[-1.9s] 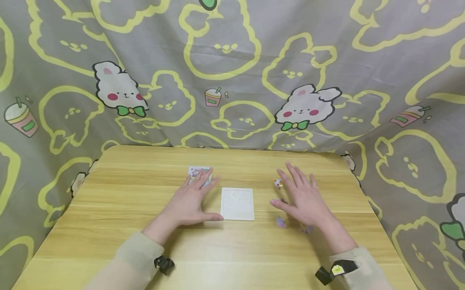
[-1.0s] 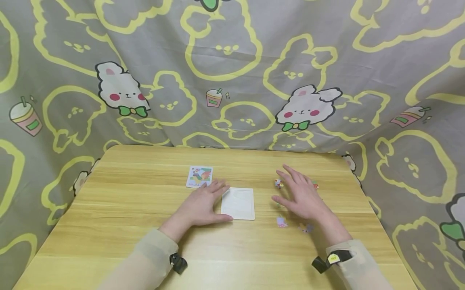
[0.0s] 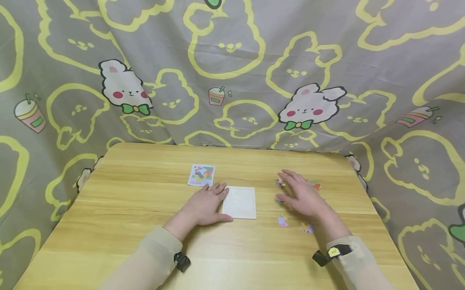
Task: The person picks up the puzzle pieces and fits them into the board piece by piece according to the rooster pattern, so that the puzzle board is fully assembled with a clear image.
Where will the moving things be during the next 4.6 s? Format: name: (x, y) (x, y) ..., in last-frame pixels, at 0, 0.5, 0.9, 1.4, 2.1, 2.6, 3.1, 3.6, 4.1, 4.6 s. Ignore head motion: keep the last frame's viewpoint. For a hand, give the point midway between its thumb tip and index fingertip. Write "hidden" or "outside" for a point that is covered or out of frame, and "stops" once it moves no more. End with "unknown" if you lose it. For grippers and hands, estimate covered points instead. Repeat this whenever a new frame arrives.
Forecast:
white and purple puzzle piece: (280, 183) (280, 183) (281, 182) (281, 184) (280, 183) (280, 184) (278, 182) (272, 182) (258, 185) (242, 190)
right hand: (279, 185) (279, 184) (281, 183) (281, 186) (281, 185) (282, 184) (280, 183) (275, 183) (260, 186) (243, 190)

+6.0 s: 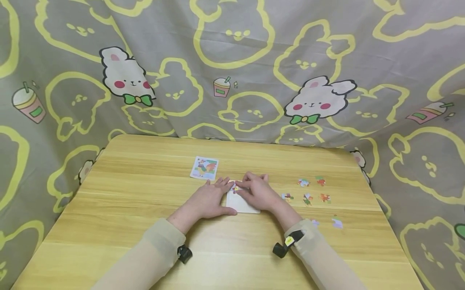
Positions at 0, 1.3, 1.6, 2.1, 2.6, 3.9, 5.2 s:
light blue puzzle piece: (304, 183) (304, 183) (304, 183) (304, 183) (305, 182) (303, 183) (260, 182)
right hand: (236, 188) (269, 179) (285, 179) (301, 182) (305, 184) (304, 185) (260, 184)

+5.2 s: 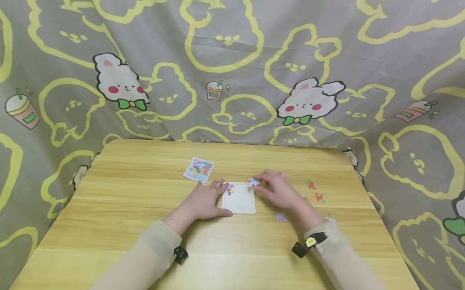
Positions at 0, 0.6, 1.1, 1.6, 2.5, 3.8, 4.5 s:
light blue puzzle piece: (254, 183) (240, 188) stops
right hand: (254, 185) (240, 189) (238, 189) (238, 189) (243, 189) (293, 188) (311, 185)

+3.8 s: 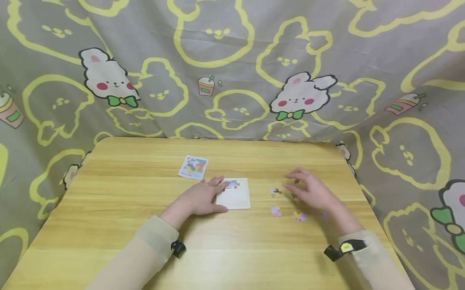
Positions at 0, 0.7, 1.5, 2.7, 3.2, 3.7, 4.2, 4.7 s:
green and red puzzle piece: hidden (305, 178) (305, 177) (294, 174) (280, 174) (265, 175) (250, 180) (242, 183)
right hand: (287, 183) (304, 179) (306, 179) (293, 175) (280, 177) (264, 178) (249, 182) (240, 184)

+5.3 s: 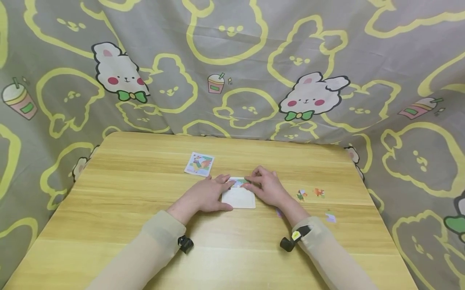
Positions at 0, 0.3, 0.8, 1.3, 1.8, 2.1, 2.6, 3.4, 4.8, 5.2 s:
right hand: (245, 183) (245, 183) (244, 184) (246, 184) (246, 184) (246, 184) (246, 184) (265, 185) (284, 197) (283, 196)

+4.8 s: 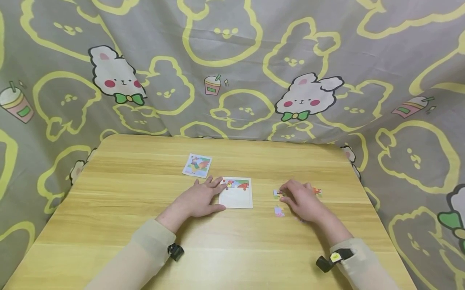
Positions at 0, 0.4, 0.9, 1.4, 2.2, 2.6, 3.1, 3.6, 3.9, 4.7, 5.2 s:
multicolored puzzle piece: (278, 193) (278, 192) (278, 193) (275, 191) (249, 190) (236, 191) (229, 191) stops
right hand: (281, 196) (280, 196) (280, 195) (277, 192) (251, 190) (238, 190) (229, 191) stops

